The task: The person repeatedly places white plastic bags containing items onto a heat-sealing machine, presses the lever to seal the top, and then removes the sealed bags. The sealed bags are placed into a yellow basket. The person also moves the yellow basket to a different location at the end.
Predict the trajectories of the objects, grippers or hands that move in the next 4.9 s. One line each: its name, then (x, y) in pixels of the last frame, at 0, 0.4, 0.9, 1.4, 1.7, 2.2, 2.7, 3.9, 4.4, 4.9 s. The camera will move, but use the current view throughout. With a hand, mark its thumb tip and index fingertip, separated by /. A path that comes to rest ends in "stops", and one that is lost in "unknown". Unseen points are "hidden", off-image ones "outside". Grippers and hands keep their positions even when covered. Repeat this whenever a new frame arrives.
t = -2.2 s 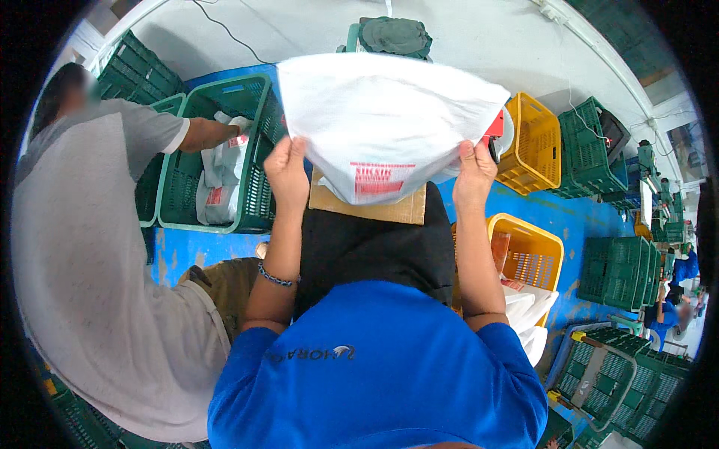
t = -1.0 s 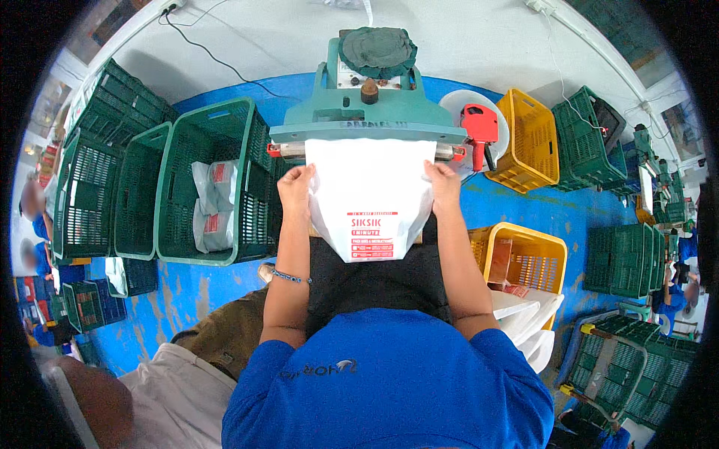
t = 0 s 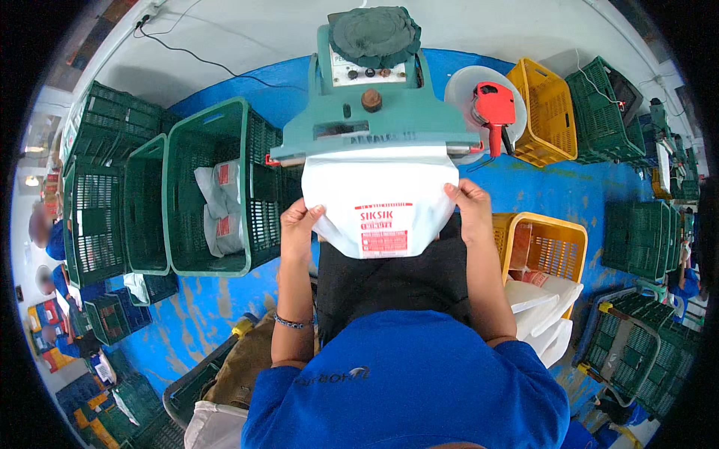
white plastic bag with red print: (380, 202) (377, 190) (380, 192) (382, 190) (383, 187) (377, 202) (382, 205) (379, 198) stops
red label gun: (494, 107) (492, 103) (520, 117) (455, 243) (457, 272) (501, 110) (492, 103) stops
left hand: (321, 206)/(322, 198) (311, 178)/(309, 168) (315, 175)/(315, 169) (315, 168)/(318, 164) (316, 167)/(318, 163) (360, 237)/(335, 214) (370, 243)/(355, 224) stops
right hand: (446, 183)/(444, 184) (492, 121)/(509, 118) (509, 148)/(509, 141) (437, 288)/(440, 263) (466, 306)/(470, 294) (495, 140)/(510, 132) (463, 205)/(481, 183) (400, 237)/(410, 209) stops

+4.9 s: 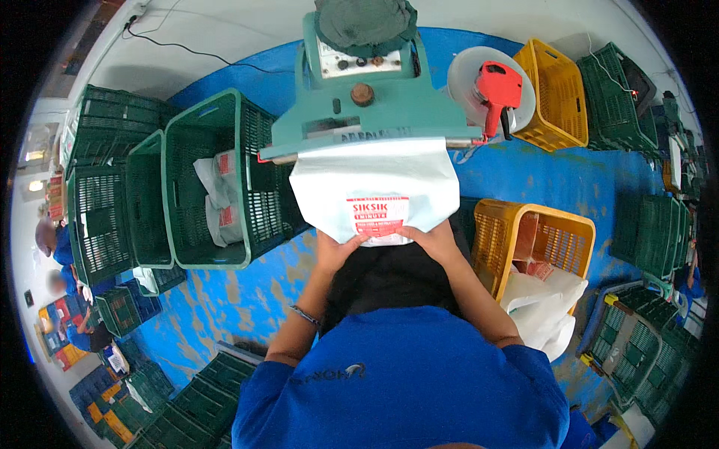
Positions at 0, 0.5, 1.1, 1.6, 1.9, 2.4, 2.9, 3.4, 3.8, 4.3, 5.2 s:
white plastic bag with red print: (375, 191) (378, 184) (377, 175) (378, 182) (380, 179) (367, 187) (188, 185) (191, 194) (210, 218) stops
white plastic bag with red print: hidden (523, 348) (523, 348) (523, 348) (523, 348) (523, 348) (525, 316) (518, 301) (539, 315) (588, 359) outside
left hand: (365, 235)/(350, 214) (368, 227)/(350, 206) (365, 226)/(344, 200) (289, 166)/(312, 156) (293, 142)/(294, 132) (304, 207)/(310, 204) (106, 226)/(108, 225) (134, 220)/(126, 217) (220, 216)/(226, 203) (592, 339)/(603, 317) (240, 173)/(210, 172)
right hand: (400, 231)/(409, 203) (413, 227)/(433, 190) (450, 130)/(445, 121) (445, 156)/(436, 156) (444, 159)/(435, 157) (427, 198)/(420, 187) (547, 281)/(560, 283) (535, 277)/(539, 289) (573, 314)/(566, 314) (626, 408)/(674, 343) (503, 207)/(513, 208)

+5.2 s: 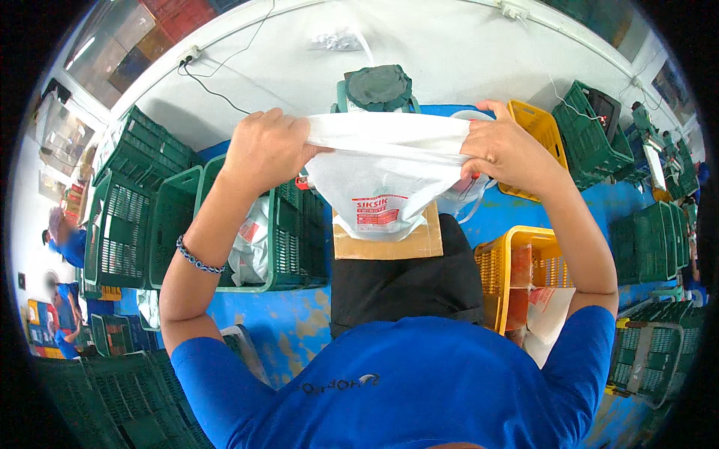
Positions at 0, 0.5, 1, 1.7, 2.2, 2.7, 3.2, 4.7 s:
white plastic bag with red print: (384, 171) (384, 186) (366, 173) (377, 178) (372, 163) (381, 219) (380, 208) (383, 195)
left hand: (308, 148)/(292, 140) (317, 182)/(330, 181) (325, 161)/(314, 153) (337, 170)/(340, 160) (317, 175)/(319, 179) (341, 221)/(342, 228) (327, 185)/(330, 186) (331, 208)/(330, 200)
right hand: (468, 165)/(475, 166) (473, 162)/(477, 167) (463, 155)/(474, 149) (464, 183)/(469, 163) (461, 152)/(455, 155) (427, 203)/(425, 207) (439, 180)/(435, 181) (440, 192)/(442, 199)

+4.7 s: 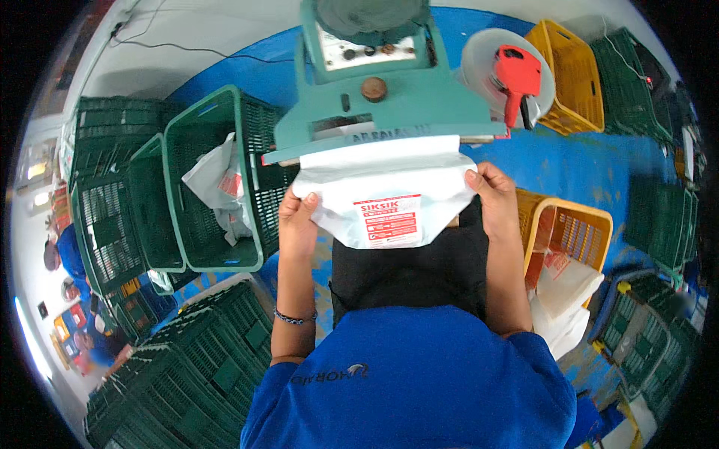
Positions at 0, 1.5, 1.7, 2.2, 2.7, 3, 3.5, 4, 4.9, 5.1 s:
white plastic bag with red print: (384, 193) (395, 177) (396, 174) (398, 173) (396, 180) (396, 186) (392, 186) stops
red label gun: (517, 74) (545, 223) (499, 250) (526, 225) (521, 73) (515, 73) stops
left hand: (313, 193)/(312, 179) (332, 174)/(333, 164) (332, 172)/(332, 161) (333, 170)/(333, 159) (336, 183)/(342, 178) (336, 195)/(339, 186) (384, 227)/(366, 203) stops
right hand: (467, 171)/(469, 179) (514, 241)/(523, 224) (476, 271)/(480, 253) (520, 264)/(524, 253) (509, 103)/(537, 98) (502, 179)/(511, 151) (414, 223)/(431, 192) stops

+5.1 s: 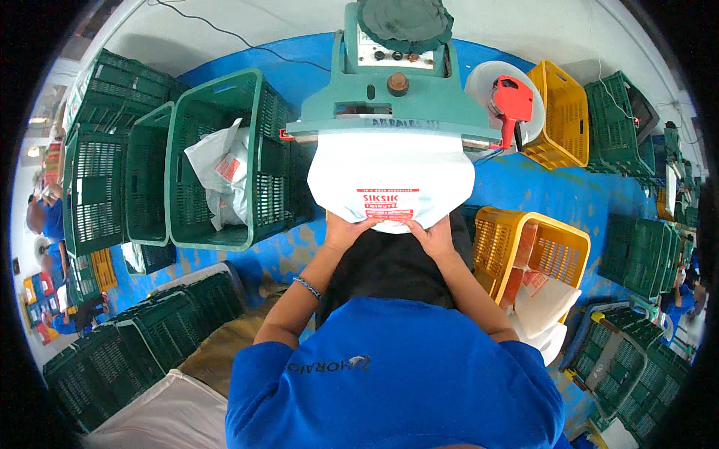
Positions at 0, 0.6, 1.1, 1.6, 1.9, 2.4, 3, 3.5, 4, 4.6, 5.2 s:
white plastic bag with red print: (390, 181) (388, 179) (384, 165) (378, 159) (382, 162) (386, 167) (375, 164) (192, 179) (223, 217) stops
white plastic bag with red print: (544, 301) (544, 301) (544, 301) (544, 301) (544, 301) (544, 301) (544, 301) (548, 298) (536, 295) (604, 359) (422, 217)
left hand: (378, 223)/(360, 196) (377, 222)/(360, 199) (380, 213)/(366, 189) (376, 213)/(366, 192) (378, 219)/(363, 191) (305, 129)/(310, 119) (306, 214)/(305, 207) (136, 171)/(128, 163) (156, 227)/(155, 217) (563, 282)/(578, 267) (457, 205)/(441, 173)
right hand: (405, 225)/(425, 195) (408, 221)/(423, 195) (434, 223)/(451, 193) (454, 129)/(457, 112) (478, 151)/(466, 148) (453, 170)/(445, 164) (464, 203)/(452, 190) (557, 303)/(567, 306) (571, 299)/(567, 297) (660, 353)/(660, 351) (478, 214)/(474, 191)

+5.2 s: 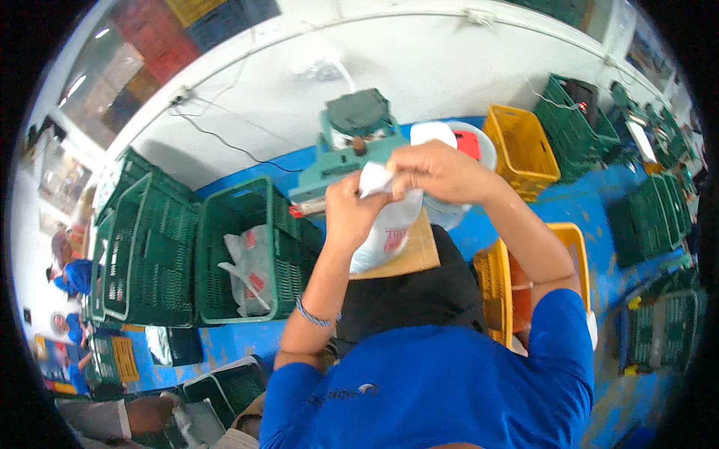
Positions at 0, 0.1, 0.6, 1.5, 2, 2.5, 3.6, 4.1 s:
white plastic bag with red print: (388, 219) (366, 210) (349, 190) (367, 202) (383, 204) (381, 223) (386, 236) (381, 236)
left hand: (398, 194)/(384, 181) (359, 204)/(346, 191) (282, 179)/(270, 186) (321, 185)/(317, 177) (319, 213)/(324, 207) (328, 209)/(322, 208) (335, 220)/(338, 224) (327, 213)/(330, 213)
right hand: (403, 185)/(397, 176) (400, 173)/(391, 164) (420, 120)/(421, 119) (438, 156)/(440, 137) (443, 189)/(436, 188) (429, 194)/(429, 188) (430, 200)/(430, 208) (422, 188)/(423, 191)

